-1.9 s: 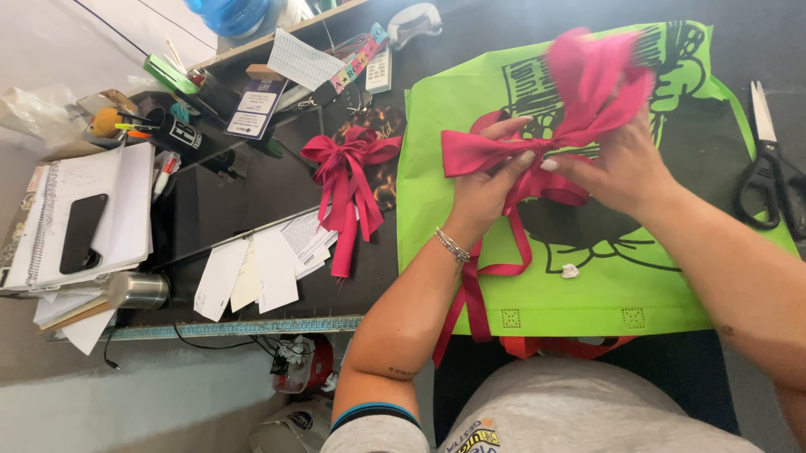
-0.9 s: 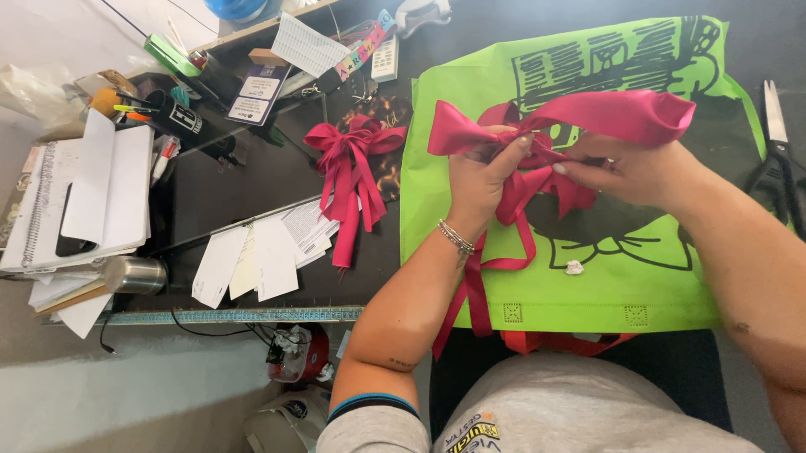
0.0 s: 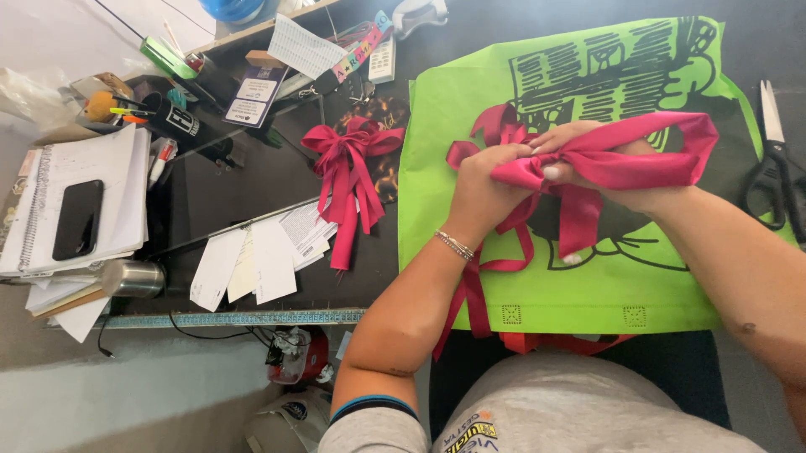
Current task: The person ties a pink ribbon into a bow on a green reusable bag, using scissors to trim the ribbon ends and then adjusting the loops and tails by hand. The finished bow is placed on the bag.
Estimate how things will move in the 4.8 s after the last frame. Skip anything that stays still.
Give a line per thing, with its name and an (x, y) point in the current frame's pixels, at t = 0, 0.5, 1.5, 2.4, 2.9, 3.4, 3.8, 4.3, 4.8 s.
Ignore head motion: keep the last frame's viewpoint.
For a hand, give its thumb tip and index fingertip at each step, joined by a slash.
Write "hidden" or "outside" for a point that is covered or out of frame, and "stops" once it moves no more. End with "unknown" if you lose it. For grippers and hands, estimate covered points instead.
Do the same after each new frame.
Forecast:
wide pink satin ribbon: (549, 164) (555, 168) (621, 97) (570, 127) (525, 164) (535, 159) (543, 145) (523, 129) (520, 130)
left hand: (540, 174)/(534, 155) (505, 139)/(511, 136) (526, 185)/(498, 195) (538, 175)/(520, 108) (505, 133)/(518, 137) (517, 143)/(522, 142) (483, 139)/(499, 152) (456, 130)/(460, 140) (451, 127)/(462, 143)
right hand: (544, 176)/(535, 154) (549, 165)/(558, 168) (619, 88)/(623, 89) (586, 133)/(581, 125) (579, 173)/(567, 123) (610, 110)/(610, 124) (636, 85)/(622, 105) (632, 89)/(657, 116) (652, 88)/(659, 112)

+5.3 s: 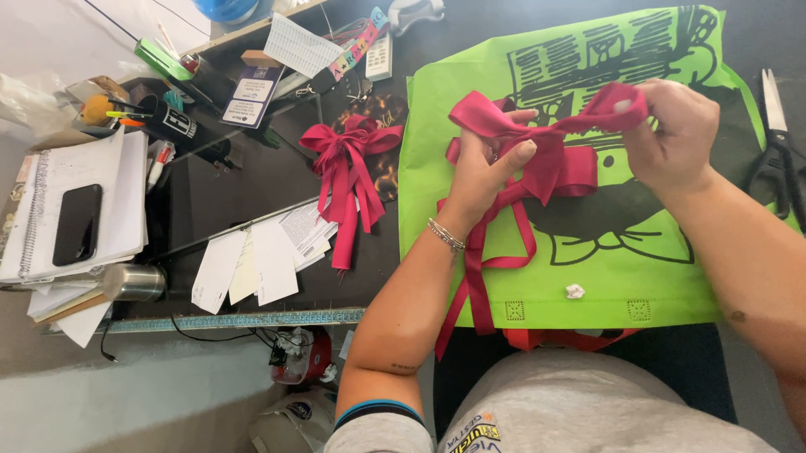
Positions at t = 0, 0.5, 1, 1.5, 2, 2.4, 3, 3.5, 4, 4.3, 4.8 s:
wide pink satin ribbon: (542, 132) (521, 128) (517, 134) (516, 126) (505, 126) (509, 127) (566, 122) (592, 101) (561, 141) (546, 156) (548, 155)
left hand: (533, 145)/(515, 116) (509, 130)/(471, 97) (524, 142)/(477, 105) (512, 134)/(468, 111) (498, 126)/(462, 112) (499, 125)/(461, 112) (554, 144)/(556, 126) (558, 158)/(520, 105) (549, 164)/(492, 81) (544, 154)/(542, 128) (538, 156)/(540, 138)
right hand: (626, 109)/(619, 122) (571, 120)/(554, 123) (535, 169)/(540, 158) (549, 180)/(549, 174) (542, 177)/(540, 172) (543, 186)/(548, 191) (551, 127)/(553, 115) (581, 97)/(586, 102) (564, 142)/(573, 150) (544, 176)/(561, 192) (561, 153)/(551, 134)

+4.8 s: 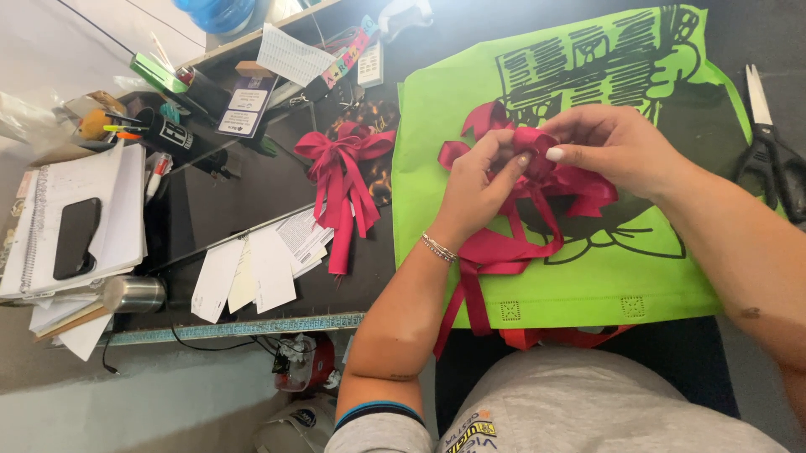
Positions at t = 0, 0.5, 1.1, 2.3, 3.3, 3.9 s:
wide pink satin ribbon: (536, 156) (539, 153) (548, 157) (543, 160) (556, 138) (534, 113)
left hand: (526, 158)/(528, 140) (526, 159)/(516, 150) (536, 149)/(537, 133) (531, 154)/(515, 134) (506, 139)/(510, 136) (462, 123)/(468, 141)
right hand: (550, 154)/(539, 136) (563, 137)/(581, 144) (555, 144)/(549, 133) (559, 135)/(549, 136) (616, 65)/(601, 54) (635, 65)/(628, 87)

